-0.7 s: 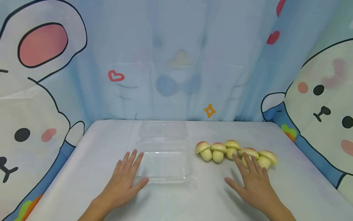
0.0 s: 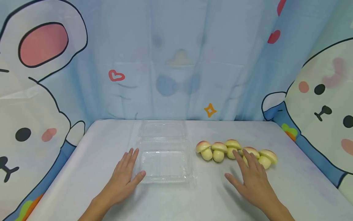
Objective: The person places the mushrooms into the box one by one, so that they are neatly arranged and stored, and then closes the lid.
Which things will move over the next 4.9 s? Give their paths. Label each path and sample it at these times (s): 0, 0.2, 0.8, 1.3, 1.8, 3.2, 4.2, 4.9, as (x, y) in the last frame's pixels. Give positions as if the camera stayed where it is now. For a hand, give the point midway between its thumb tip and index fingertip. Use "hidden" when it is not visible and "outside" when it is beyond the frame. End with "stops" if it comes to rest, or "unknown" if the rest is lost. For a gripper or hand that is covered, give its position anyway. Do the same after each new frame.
cream mushroom with reddish cap: (205, 150) (205, 150) (205, 150) (205, 150) (205, 150) (203, 149) (205, 143) (198, 139)
right hand: (237, 160) (237, 159) (235, 154) (231, 152) (224, 148) (212, 147) (214, 141) (207, 137)

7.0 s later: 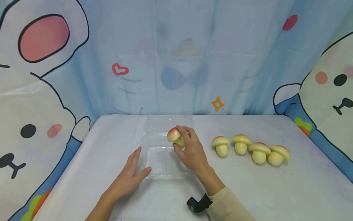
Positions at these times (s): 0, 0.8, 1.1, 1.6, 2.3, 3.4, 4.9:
cream mushroom with reddish cap: (176, 137) (162, 141) (158, 142) (155, 147) (155, 149) stops
right hand: (185, 135) (172, 139) (168, 140) (164, 144) (165, 146) (171, 137) (218, 123)

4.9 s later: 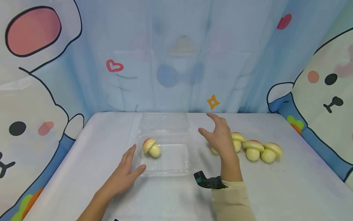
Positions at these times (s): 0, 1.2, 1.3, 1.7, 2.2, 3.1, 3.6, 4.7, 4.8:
cream mushroom with reddish cap: (215, 147) (215, 147) (215, 147) (215, 143) (215, 142) (217, 136) (216, 133) (207, 127) (205, 126)
right hand: (213, 121) (223, 137) (223, 137) (225, 138) (225, 138) (226, 131) (226, 128) (216, 124) (214, 123)

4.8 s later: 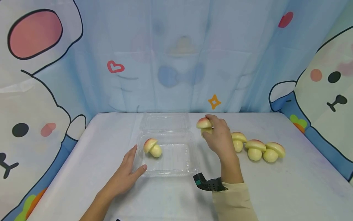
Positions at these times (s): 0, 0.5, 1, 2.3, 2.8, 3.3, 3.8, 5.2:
cream mushroom with reddish cap: (205, 126) (196, 127) (188, 129) (171, 137) (169, 140) (168, 142) (166, 145) (168, 146)
right hand: (215, 123) (205, 124) (198, 126) (180, 134) (179, 138) (178, 140) (176, 143) (178, 139)

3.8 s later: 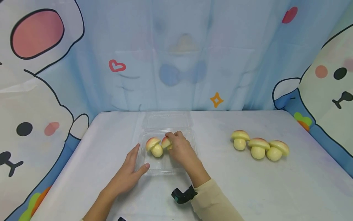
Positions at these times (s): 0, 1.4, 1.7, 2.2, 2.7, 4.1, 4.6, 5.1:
right hand: (178, 141) (180, 138) (182, 135) (186, 129) (192, 126) (215, 121) (224, 123) (232, 127)

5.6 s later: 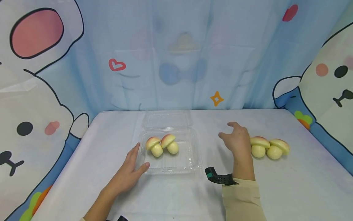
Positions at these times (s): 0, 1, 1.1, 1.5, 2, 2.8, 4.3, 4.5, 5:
cream mushroom with reddish cap: (240, 137) (240, 137) (240, 137) (239, 136) (238, 135) (231, 133) (230, 132) (231, 132) (234, 127)
right hand: (233, 128) (240, 128) (241, 128) (242, 128) (241, 129) (238, 130) (239, 130) (240, 129) (243, 126)

